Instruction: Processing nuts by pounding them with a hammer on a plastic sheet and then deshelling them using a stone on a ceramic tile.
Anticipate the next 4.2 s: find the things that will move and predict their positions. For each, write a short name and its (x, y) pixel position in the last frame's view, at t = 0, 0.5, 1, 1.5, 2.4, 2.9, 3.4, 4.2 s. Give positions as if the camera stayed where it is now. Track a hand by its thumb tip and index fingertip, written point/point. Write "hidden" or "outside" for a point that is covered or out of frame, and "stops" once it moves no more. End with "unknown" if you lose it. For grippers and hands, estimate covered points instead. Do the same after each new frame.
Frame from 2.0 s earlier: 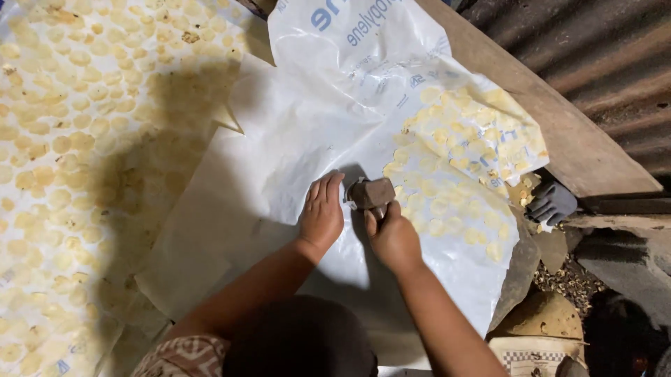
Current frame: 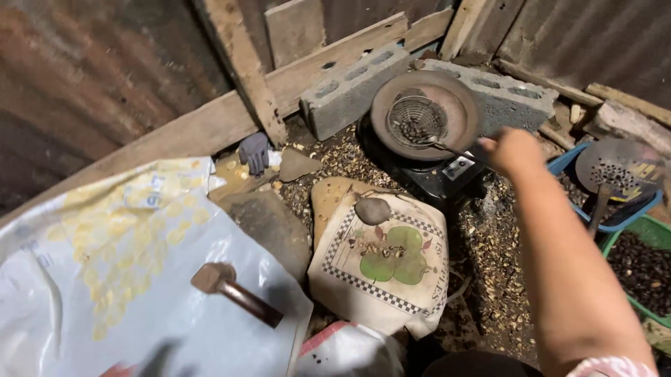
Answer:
round grey stone: (372, 210) (372, 210) (372, 210) (372, 210) (390, 235) (379, 241) (373, 245) (366, 246)
long-handled wire strainer: (432, 140) (392, 148) stops
right hand: (476, 145)/(492, 147) (406, 145)/(418, 136) (407, 136)/(408, 135) (357, 232)/(359, 231) (397, 250)/(399, 227) (386, 253)/(389, 234) (385, 260)/(382, 239) (376, 259)/(373, 238)

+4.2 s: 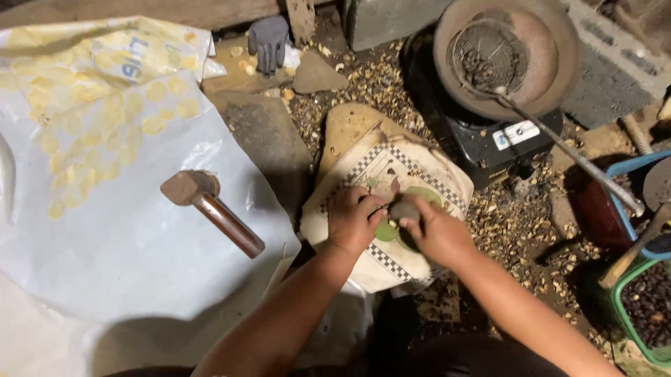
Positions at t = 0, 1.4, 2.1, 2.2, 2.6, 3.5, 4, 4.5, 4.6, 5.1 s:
round grey stone: (405, 212) (404, 210) (392, 196) (388, 204) (384, 202) (390, 195) (378, 192) (373, 197) (372, 204) (376, 196)
left hand: (382, 213)/(380, 203) (377, 214)/(373, 204) (365, 209)/(366, 202) (372, 210)/(369, 202) (366, 214)/(366, 197) (361, 210)/(360, 198) (367, 212)/(357, 197) (354, 205)/(356, 193) (358, 208)/(356, 192) (351, 213)/(349, 205)
right hand: (403, 222)/(405, 197) (402, 220)/(405, 200) (394, 211)/(398, 186) (392, 216)/(395, 192) (388, 216)/(387, 189) (389, 209)/(393, 185) (383, 214)/(383, 186) (378, 212)/(378, 189) (376, 218)/(375, 194) (377, 208)/(380, 184)

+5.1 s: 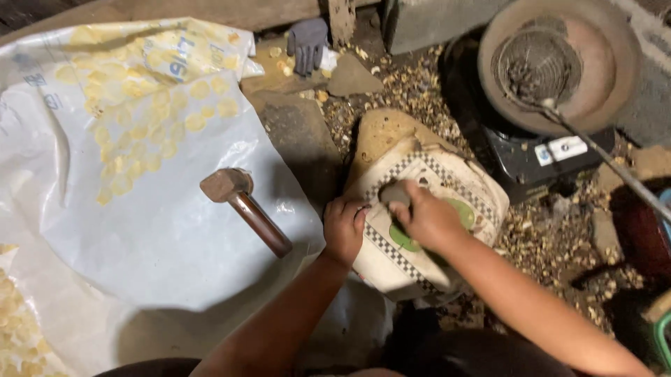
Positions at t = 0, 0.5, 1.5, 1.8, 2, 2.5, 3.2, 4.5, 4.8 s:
round grey stone: (395, 195) (385, 192) (434, 208) stops
left hand: (369, 211)/(366, 202) (374, 208)/(365, 194) (378, 219)/(381, 189) (386, 212)/(389, 182) (391, 206)/(390, 184) (394, 206)/(393, 187) (393, 266)/(389, 261) (388, 340)/(382, 332) (378, 287)/(382, 288)
right hand: (396, 206)/(400, 182) (388, 213)/(389, 186) (427, 193)/(435, 190) (442, 116)/(443, 114) (427, 96)/(430, 95) (438, 90)/(437, 83) (532, 207)/(536, 202) (412, 231)/(415, 233) (404, 242)/(411, 237)

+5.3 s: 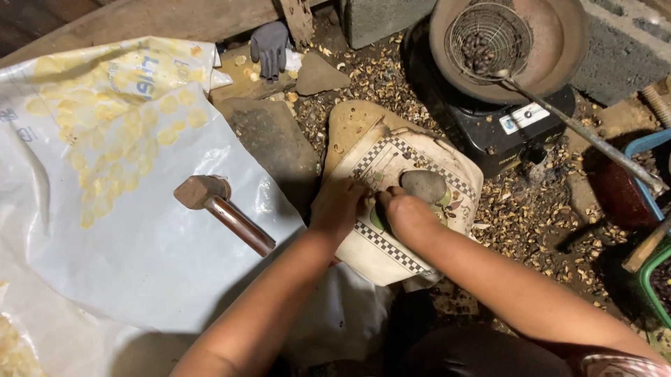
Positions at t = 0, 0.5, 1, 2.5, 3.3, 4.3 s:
short-handled metal hammer: (221, 209) (221, 209) (221, 209) (221, 209) (222, 206) (154, 158)
handful of pale shelled kernels: (370, 201) (355, 197) (365, 198) (307, 192) hidden (128, 173)
left hand: (362, 202)/(362, 196) (354, 198)/(357, 195) (370, 204)/(367, 201) (325, 172)/(346, 166) (153, 190)/(152, 183) (155, 176)/(150, 173)
right hand: (386, 206)/(386, 204) (404, 228)/(407, 220) (401, 227)/(399, 223) (424, 178)/(419, 168) (239, 215)/(256, 206) (166, 162)/(197, 151)

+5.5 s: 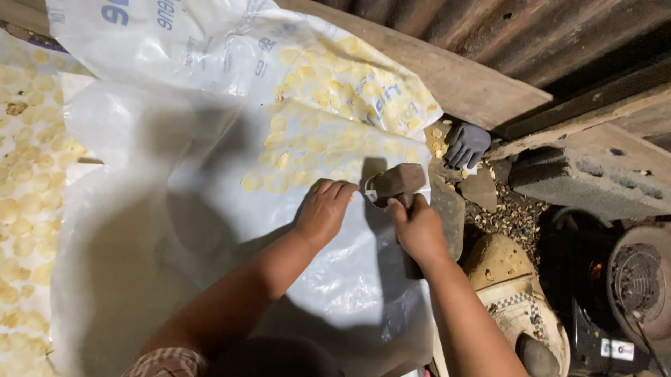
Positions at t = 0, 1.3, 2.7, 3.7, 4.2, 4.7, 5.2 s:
short-handled metal hammer: (401, 197) (379, 202) (386, 188) (352, 198) (316, 192) (309, 179) (285, 203)
handful of pale shelled kernels: hidden (324, 207) hidden hidden (250, 232) hidden hidden
left hand: (353, 195)/(353, 189) (328, 208)/(324, 203) (319, 204)/(317, 203) (293, 208)/(287, 192) (252, 232)/(251, 223) (269, 214)/(261, 212) (242, 213)/(242, 205)
right hand: (390, 204)/(404, 211) (367, 206)/(391, 201) (371, 203)/(388, 218) (333, 213)/(336, 220) (307, 205)/(332, 203) (309, 202)/(311, 233) (285, 218)/(309, 212)

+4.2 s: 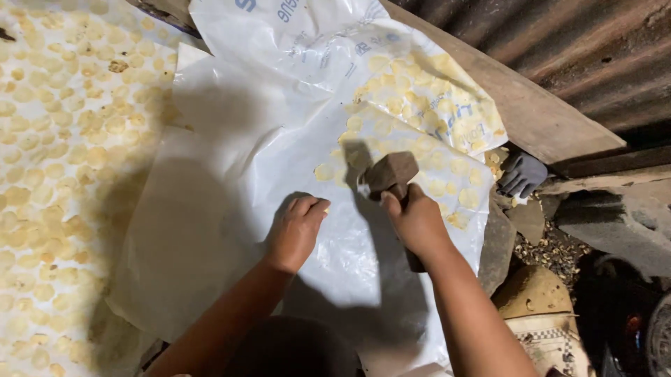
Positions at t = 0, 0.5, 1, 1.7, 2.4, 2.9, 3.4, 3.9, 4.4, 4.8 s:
short-handled metal hammer: (396, 188) (436, 173) (359, 192) (405, 284) (466, 277) stops
round grey stone: outside outside outside outside outside outside (562, 364) outside stops
long-handled wire strainer: (670, 365) (670, 365) (670, 365) (670, 365) (670, 365) (670, 365) (670, 365) (670, 365) outside outside
checker-bordered mat with apple print: (545, 348) (545, 348) (545, 348) (545, 348) (545, 348) (545, 348) outside (536, 372) stops
batch of dark roasted nuts: hidden hidden hidden hidden (668, 331) (668, 331) (668, 331) (668, 331) outside outside
left hand: (326, 211)/(327, 203) (340, 198)/(333, 195) (317, 192)/(318, 185) (342, 195)/(335, 168) (332, 204)/(335, 178) (416, 267)/(439, 245) (552, 363)/(546, 354) outside/(574, 357) (548, 375)/(564, 351) (541, 371)/(564, 341)
right hand: (383, 198)/(401, 202) (421, 194)/(411, 222) (354, 206)/(374, 206) (394, 293)/(406, 304) (544, 353)/(535, 344) outside/(574, 372) outside/(585, 361) outside outside outside

